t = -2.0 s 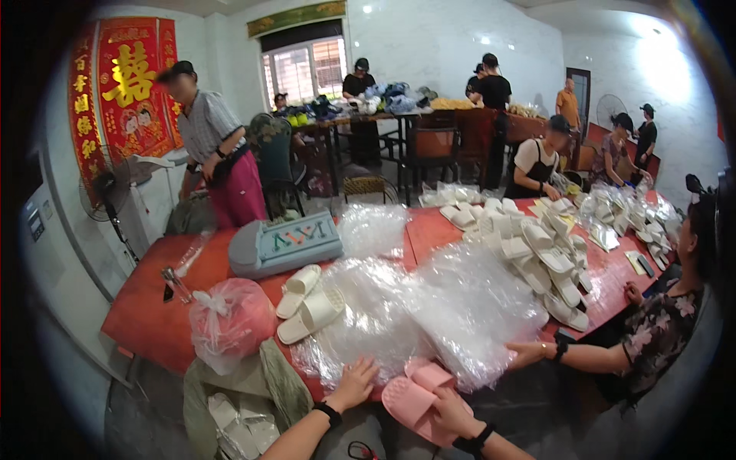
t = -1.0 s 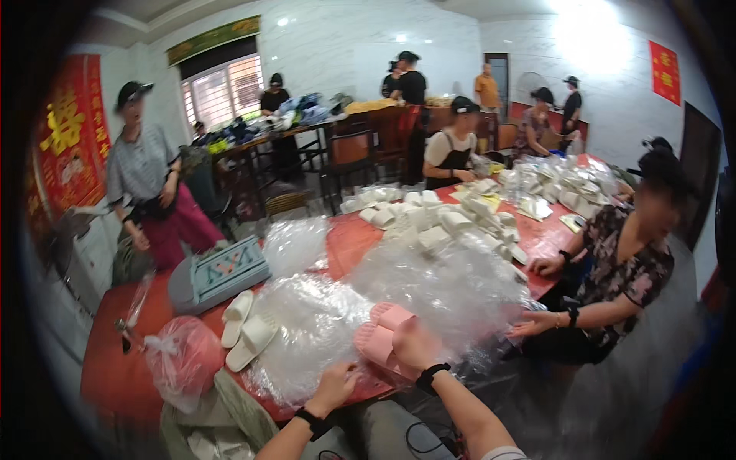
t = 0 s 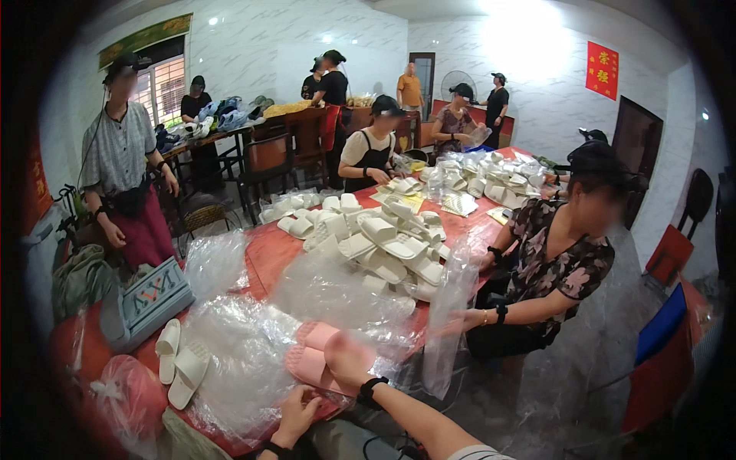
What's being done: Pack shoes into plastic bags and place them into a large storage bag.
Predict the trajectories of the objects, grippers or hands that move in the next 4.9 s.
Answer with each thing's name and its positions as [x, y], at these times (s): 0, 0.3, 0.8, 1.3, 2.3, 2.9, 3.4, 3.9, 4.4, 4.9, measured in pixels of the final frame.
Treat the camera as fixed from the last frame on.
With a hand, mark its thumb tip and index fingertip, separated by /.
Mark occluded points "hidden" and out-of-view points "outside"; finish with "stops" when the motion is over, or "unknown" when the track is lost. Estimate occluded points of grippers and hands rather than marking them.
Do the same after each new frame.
pair of pink slippers: [322, 358] [317, 359] [333, 354] [319, 357] [296, 371] [300, 371] [298, 362] [271, 359] [262, 377] [262, 377]
stack of clear plastic bags: [343, 301] [343, 301] [343, 301] [343, 301] [317, 307] [318, 303] [304, 252] [272, 220] [174, 290] [227, 338]
left hand: [322, 400]/[314, 391] [341, 393]/[326, 372] [334, 389]/[324, 366] [326, 383]/[299, 359] [302, 404]/[277, 381] [295, 399]/[270, 381] [308, 394]/[283, 376] [325, 360]/[299, 337] [271, 388]/[265, 374] [220, 410]/[203, 398]
right hand: [334, 369]/[329, 360] [341, 366]/[337, 361] [358, 370]/[350, 355] [369, 313]/[385, 269] [358, 320]/[370, 309] [350, 324]/[361, 315] [344, 247]/[349, 239] [314, 202]/[316, 196] [242, 251]/[232, 244] [257, 318]/[254, 311]

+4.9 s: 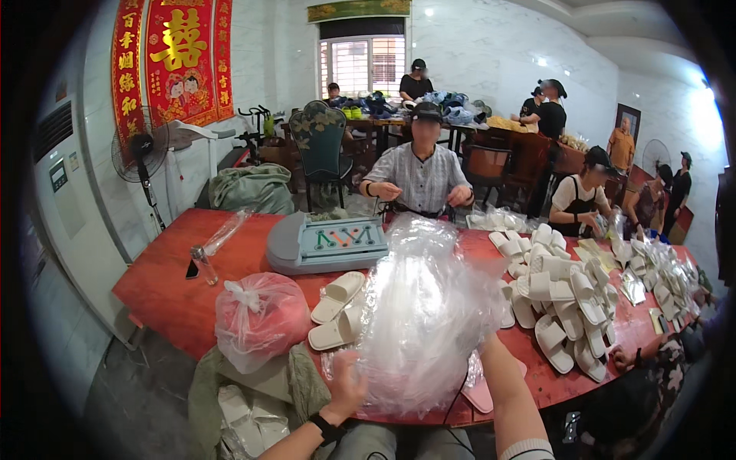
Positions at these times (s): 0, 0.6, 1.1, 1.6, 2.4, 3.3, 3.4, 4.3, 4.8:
stack of clear plastic bags: [423, 322] [420, 325] [405, 332] [408, 330] [400, 330] stops
pair of white slippers: [338, 313] [338, 313] [338, 313] [338, 313] [331, 306] [328, 295] [333, 292] [366, 288] [362, 291]
left hand: [359, 375]/[351, 358] [426, 343]/[425, 315] [401, 350]/[392, 322] [403, 347]/[395, 320] [336, 315]/[338, 306] [323, 294]/[327, 292] [323, 291]/[328, 290] [349, 300]/[347, 277] [412, 393]/[429, 364]
right hand: [442, 313]/[440, 305] [445, 319]/[450, 319] [445, 329]/[452, 329] [426, 326]/[413, 304] [397, 338]/[398, 305] unknown

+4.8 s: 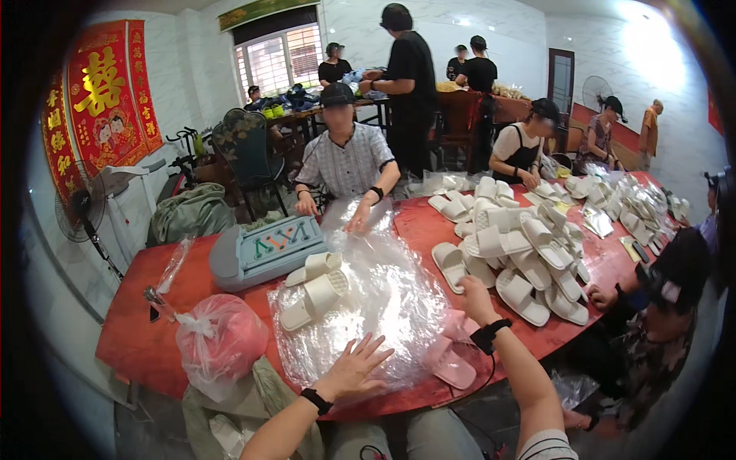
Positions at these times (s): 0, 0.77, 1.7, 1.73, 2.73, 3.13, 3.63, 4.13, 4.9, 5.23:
pair of pink slippers: [453, 348] [460, 356] [490, 386] [483, 376] [469, 414] [455, 434] [418, 452] [458, 427] [444, 425] [453, 407]
clear plastic bag: hidden hidden hidden hidden hidden [386, 345] [408, 351] [424, 375] [437, 387] [463, 378]
left hand: [385, 383]/[393, 350] [380, 390]/[384, 369] [313, 332]/[320, 331] [308, 331]/[315, 331] [316, 341]/[321, 328] [384, 374]/[387, 362] [384, 375]/[386, 360] [408, 413]/[421, 387] [431, 438]/[452, 414] [452, 451]/[473, 429]
right hand: [463, 293]/[457, 287] [448, 361]/[445, 357] [487, 385]/[480, 361] [481, 373]/[472, 349] [483, 407]/[479, 384] [477, 439]/[466, 422] [442, 453]/[425, 440] [450, 429]/[448, 415] [433, 438]/[433, 424] [440, 433]/[443, 420]

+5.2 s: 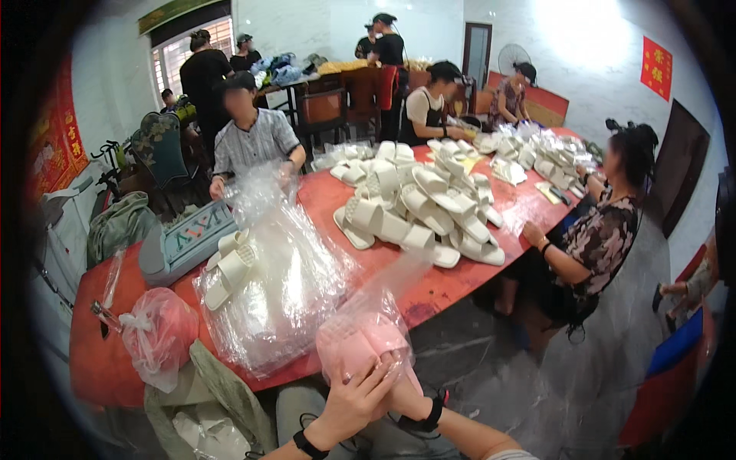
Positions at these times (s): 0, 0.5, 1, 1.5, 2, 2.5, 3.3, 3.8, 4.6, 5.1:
pair of pink slippers: [362, 351] [349, 365] [339, 373] [354, 363] [361, 379] [333, 401] [318, 404] [338, 390] [360, 359] [357, 356]
clear plastic bag: [368, 322] [345, 341] [335, 350] [346, 358] [354, 368] [330, 390] [319, 389] [340, 381] [365, 373] [363, 362]
left hand: [380, 400]/[392, 373] [319, 392]/[320, 372] [315, 395]/[312, 380] [329, 418]/[339, 411] [348, 448]/[348, 428] [376, 410]/[365, 388] [403, 430]/[403, 426] [321, 398]/[289, 380] [353, 420]/[360, 400] [349, 423]/[351, 399]
right hand: [368, 384]/[366, 370] [356, 384]/[352, 367] [351, 387]/[346, 385] [364, 383]/[360, 375] [366, 400]/[364, 390] [358, 394]/[356, 383] [339, 373]/[339, 359] [261, 413]/[254, 400] [324, 402]/[325, 389] [363, 390]/[360, 372]

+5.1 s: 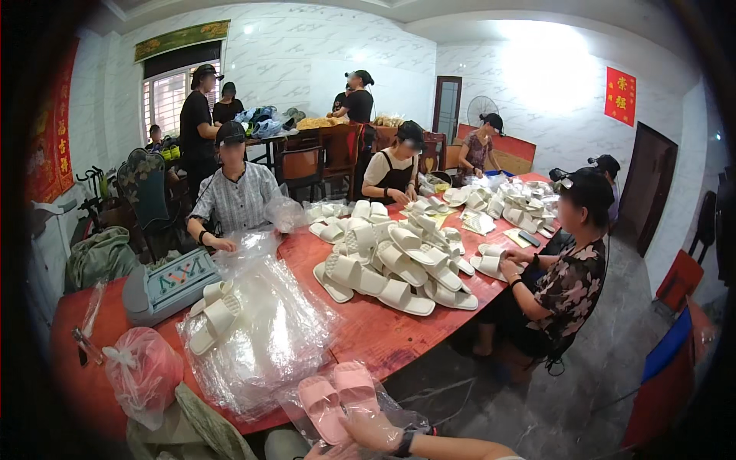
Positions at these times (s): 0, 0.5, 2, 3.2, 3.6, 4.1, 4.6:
pair of pink slippers: [342, 400] [335, 396] [306, 392] [322, 422] [306, 454] outside outside
clear plastic bag: [348, 405] [339, 395] [308, 394] [322, 423] [310, 455] outside outside
left hand: outside/[340, 440] [302, 440]/[307, 411] [276, 422]/[280, 406] [285, 435]/[307, 438] outside/[312, 450] outside outside
right hand: [351, 431]/[346, 415] [437, 357]/[430, 346] [378, 376]/[373, 373] [379, 423]/[374, 419] [388, 454]/[365, 449] outside outside

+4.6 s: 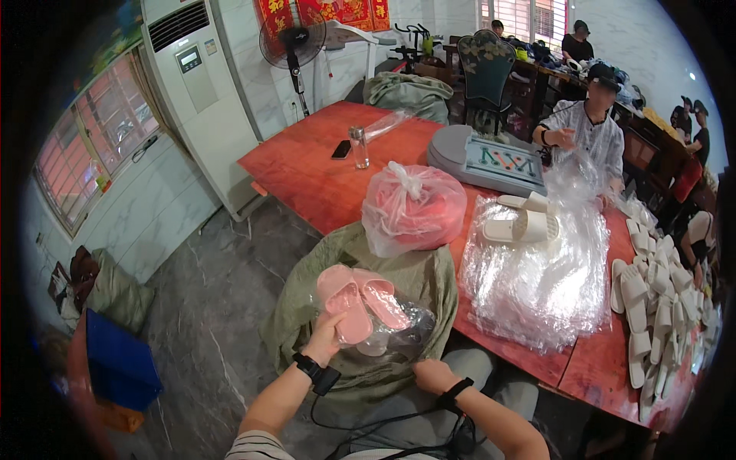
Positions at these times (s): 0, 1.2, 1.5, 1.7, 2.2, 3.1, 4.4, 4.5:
pair of pink slippers: [359, 301] [363, 287] [370, 292] stops
pair of white slippers: [670, 326] [670, 326] [670, 326] [670, 326] [670, 326] [669, 341] [604, 374] [603, 371]
left hand: [345, 316]/[346, 303] [347, 283]/[324, 255] [393, 301]/[393, 268] [437, 355]/[456, 342] [439, 381]/[461, 367] [436, 383]/[460, 367] [500, 346]/[509, 339] [503, 341]/[513, 336]
right hand: [420, 378]/[416, 370] [415, 392]/[410, 384] [456, 384]/[449, 364] [533, 362]/[539, 344] [648, 356]/[656, 362] [652, 370]/[656, 365] [594, 383]/[598, 374] [592, 382]/[596, 372]

